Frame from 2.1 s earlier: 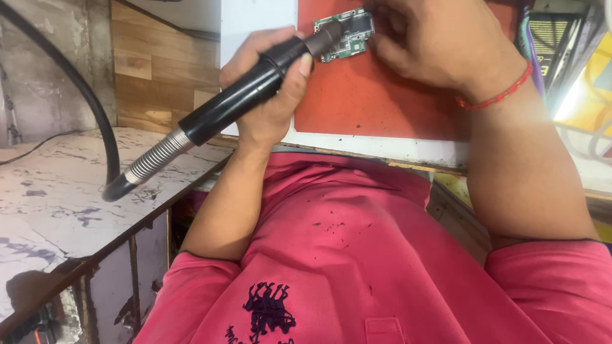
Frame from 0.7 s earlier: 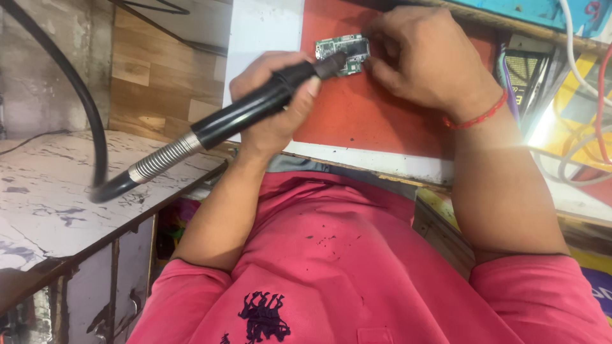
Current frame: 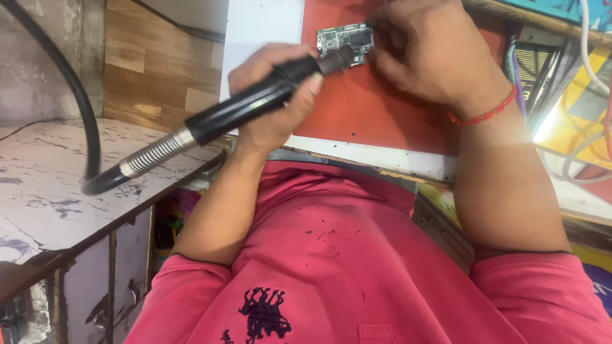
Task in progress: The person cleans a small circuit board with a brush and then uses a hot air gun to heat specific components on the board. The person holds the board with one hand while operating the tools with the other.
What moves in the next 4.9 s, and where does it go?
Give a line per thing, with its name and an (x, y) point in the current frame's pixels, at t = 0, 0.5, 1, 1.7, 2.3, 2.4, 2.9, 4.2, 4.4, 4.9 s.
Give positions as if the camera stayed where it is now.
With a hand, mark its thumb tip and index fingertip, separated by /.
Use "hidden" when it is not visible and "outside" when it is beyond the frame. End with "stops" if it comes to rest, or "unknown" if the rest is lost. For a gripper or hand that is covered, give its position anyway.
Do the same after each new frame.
black hot air gun: (243, 106) (241, 100) (239, 100) (237, 101) (244, 105) (237, 98) (228, 98) (218, 105) stops
left hand: (316, 73)/(302, 49) (314, 71)/(300, 41) (317, 71)/(305, 40) (314, 67)/(300, 43) (315, 70)/(303, 46) (313, 67)/(302, 46) (307, 63)/(296, 43) (295, 71)/(286, 52) (291, 72)/(281, 53) (292, 68)/(283, 48)
right hand: (380, 51)/(380, 32) (380, 46)/(392, 41) (383, 42)/(392, 35) (380, 45)/(380, 30) (384, 49)/(381, 24) (384, 47)/(382, 24) (385, 49)/(384, 24) (386, 48)/(390, 28) (387, 46)/(391, 29) (389, 46)/(394, 34)

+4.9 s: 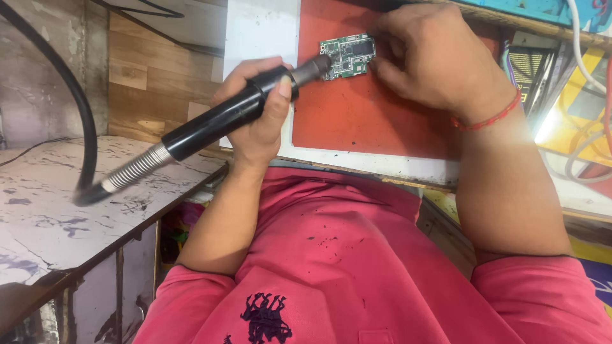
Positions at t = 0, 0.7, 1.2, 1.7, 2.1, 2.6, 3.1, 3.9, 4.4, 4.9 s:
black hot air gun: (218, 119) (234, 114) (229, 112) (234, 113) (236, 114) (232, 110) (226, 114) (248, 124) (241, 121) (228, 117)
small green circuit board: (347, 56) (342, 56) (337, 56) (338, 57) (339, 58) (339, 57) (339, 57) (337, 52) (338, 46) (341, 48)
left hand: (289, 83)/(280, 64) (307, 79)/(294, 59) (308, 79)/(295, 54) (314, 81)/(299, 58) (314, 79)/(297, 54) (307, 74)/(291, 52) (299, 71)/(284, 51) (312, 82)/(294, 58) (311, 81)/(294, 61) (304, 77)/(287, 53)
right hand: (383, 56)/(387, 45) (372, 58)/(376, 43) (374, 58)/(370, 40) (372, 57)/(369, 38) (371, 59)/(371, 41) (371, 62)/(374, 42) (371, 64)/(373, 41) (374, 61)/(376, 41) (370, 64)/(384, 47) (374, 63)/(382, 42)

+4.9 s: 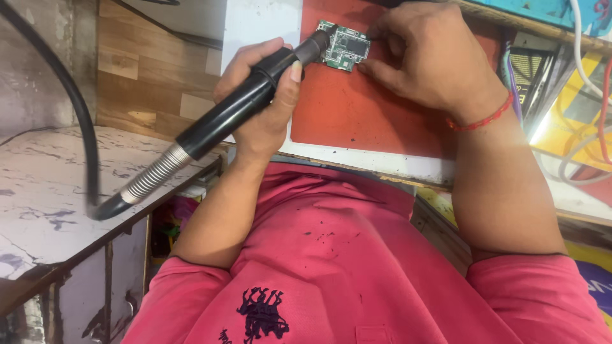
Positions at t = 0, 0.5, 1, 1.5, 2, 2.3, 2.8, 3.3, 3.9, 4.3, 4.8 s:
black hot air gun: (228, 113) (240, 114) (249, 117) (244, 112) (238, 109) (234, 107) (247, 110) (246, 111) (232, 105) (239, 107) (237, 102)
left hand: (306, 74)/(289, 50) (313, 80)/(298, 58) (320, 82)/(303, 56) (317, 82)/(303, 56) (316, 79)/(301, 53) (312, 77)/(299, 53) (322, 79)/(306, 53) (318, 78)/(302, 51) (312, 73)/(299, 47) (316, 75)/(301, 54) (316, 72)/(302, 48)
right hand: (374, 63)/(383, 42) (374, 56)/(380, 43) (375, 55)/(375, 38) (377, 56)/(373, 39) (379, 57)/(377, 40) (377, 58)/(376, 39) (377, 58)/(378, 38) (380, 57)/(377, 40) (378, 53)/(375, 35) stops

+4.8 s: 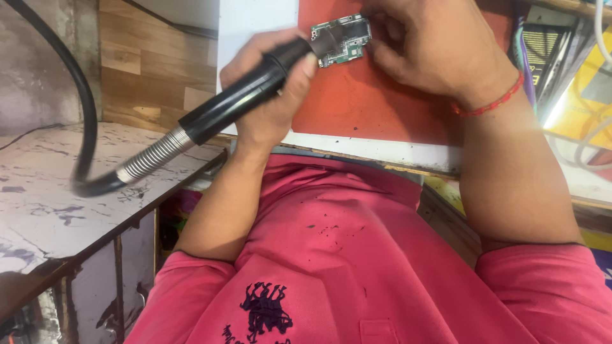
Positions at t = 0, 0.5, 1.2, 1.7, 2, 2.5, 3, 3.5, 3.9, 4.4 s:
black hot air gun: (233, 98) (234, 97) (229, 97) (231, 101) (238, 107) (223, 104) (227, 100) (223, 101) (237, 108) (235, 101)
left hand: (313, 63)/(298, 39) (316, 64)/(297, 34) (310, 63)/(294, 37) (310, 66)/(296, 37) (308, 63)/(293, 40) (300, 68)/(289, 44) (304, 66)/(291, 44) (302, 62)/(286, 36) (309, 69)/(295, 41) (306, 65)/(293, 47)
right hand: (375, 40)/(373, 20) (377, 42)/(373, 22) (377, 41)/(373, 22) (377, 36)/(373, 17) (376, 36)/(374, 16) (375, 41)/(375, 23) (376, 42)/(375, 25) (370, 39)/(362, 12) (369, 42)/(361, 15) (366, 45)/(359, 18)

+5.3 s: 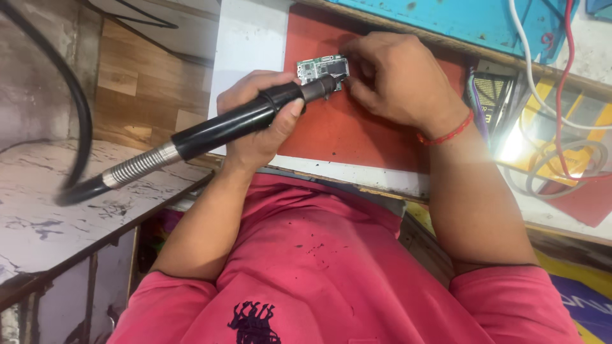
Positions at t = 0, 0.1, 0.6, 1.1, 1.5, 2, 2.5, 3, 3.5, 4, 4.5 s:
black hot air gun: (226, 126) (213, 121) (207, 121) (227, 120) (218, 117) (214, 119) (213, 121) (216, 124) (223, 122) (233, 126) (224, 122)

